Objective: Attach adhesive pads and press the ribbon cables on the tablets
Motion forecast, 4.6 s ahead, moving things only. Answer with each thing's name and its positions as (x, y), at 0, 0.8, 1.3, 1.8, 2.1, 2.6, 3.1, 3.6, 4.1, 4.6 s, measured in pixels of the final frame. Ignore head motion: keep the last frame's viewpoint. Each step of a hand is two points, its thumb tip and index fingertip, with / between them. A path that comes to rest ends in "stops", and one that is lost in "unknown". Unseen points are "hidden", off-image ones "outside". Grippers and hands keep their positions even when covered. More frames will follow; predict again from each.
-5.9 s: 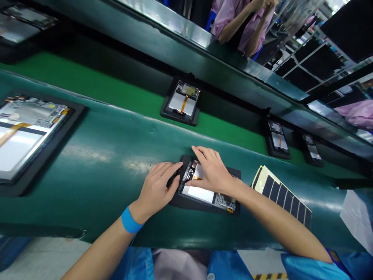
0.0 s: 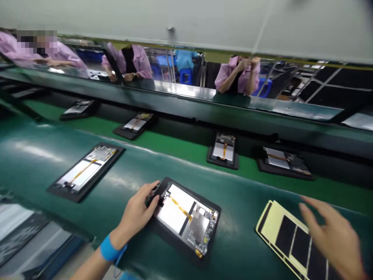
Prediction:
left hand: (157, 195)/(159, 182) (158, 211)/(164, 191) (160, 207)/(168, 191) (161, 224)/(170, 212) stops
right hand: (300, 212)/(297, 201) (173, 227)/(173, 209) (171, 228)/(172, 213) (169, 229)/(171, 215) (169, 229)/(170, 215) (168, 232)/(170, 216) (168, 231)/(170, 215) (168, 231)/(170, 215) stops

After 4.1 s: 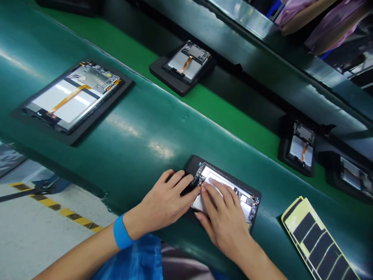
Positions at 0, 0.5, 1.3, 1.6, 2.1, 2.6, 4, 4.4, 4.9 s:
open tablet on black foam tray: (226, 197) (223, 195) (221, 195) (221, 194) (220, 193) (220, 192) (220, 203) (216, 202) (218, 199)
left hand: (192, 197)/(199, 188) (191, 198)/(199, 188) (192, 198)/(199, 188) (190, 197)/(197, 189) (190, 197)/(198, 189) (190, 197)/(198, 189) (188, 198)/(200, 193) (181, 192)/(192, 184) (188, 200)/(198, 190)
right hand: (198, 209)/(199, 190) (199, 209)/(200, 190) (197, 211)/(200, 189) (201, 209)/(201, 189) (203, 211)/(200, 190) (203, 213)/(201, 191) (204, 196)/(200, 198) (207, 187)/(207, 191) (203, 185)/(203, 188)

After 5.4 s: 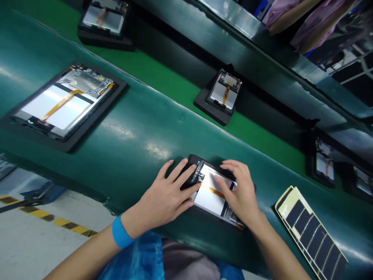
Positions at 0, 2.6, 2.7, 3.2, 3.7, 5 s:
open tablet on black foam tray: (218, 193) (367, 157) stops
open tablet on black foam tray: (323, 161) hidden (270, 207) (230, 200) (256, 195) (260, 188)
left hand: (194, 199)/(200, 184) (184, 190)/(196, 176) (179, 187)/(189, 175) (177, 183)/(180, 179) (202, 165)/(206, 163) (210, 184)/(215, 174)

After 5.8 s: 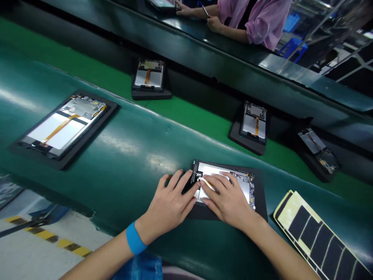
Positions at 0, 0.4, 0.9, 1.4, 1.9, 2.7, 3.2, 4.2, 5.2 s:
open tablet on black foam tray: (225, 190) (220, 188) (217, 190) (214, 193) (210, 216) (197, 208) (203, 198) (217, 194) (280, 119)
open tablet on black foam tray: (254, 124) (254, 124) (254, 124) (254, 124) (254, 124) (254, 124) (254, 124) (254, 124) (307, 140)
left hand: (194, 196)/(199, 183) (193, 196)/(198, 183) (193, 196)/(198, 183) (194, 194)/(202, 182) (187, 198)/(195, 170) (183, 195)/(191, 170) (180, 196)/(194, 188) (194, 189)/(200, 174) (176, 186)/(185, 170)
right hand: (204, 197)/(200, 184) (208, 196)/(200, 184) (209, 195)/(200, 184) (210, 194)/(200, 183) (204, 186)/(201, 183) (217, 181)/(215, 184) (202, 184)/(201, 187) (211, 215)/(210, 188) (315, 155)/(314, 156)

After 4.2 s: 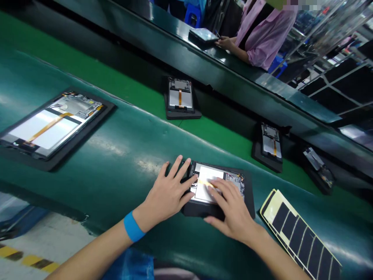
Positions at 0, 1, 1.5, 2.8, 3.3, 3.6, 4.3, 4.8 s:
open tablet on black foam tray: (219, 189) (267, 128) stops
open tablet on black foam tray: (270, 143) (279, 146) (286, 151) (230, 188) (238, 187) (237, 185) (229, 184) (221, 181)
left hand: (192, 189)/(197, 175) (175, 186)/(184, 171) (172, 188)/(181, 176) (189, 177)/(188, 180) (190, 185)/(195, 177) (191, 190)/(197, 179) (191, 191)/(197, 179) (189, 193)/(194, 181)
right hand: (207, 214)/(206, 188) (294, 158)/(292, 160) (293, 159)/(296, 164) (201, 191)/(201, 178) (199, 193)/(199, 178) (200, 194)/(200, 179) (198, 195)/(197, 180) (200, 193)/(197, 181)

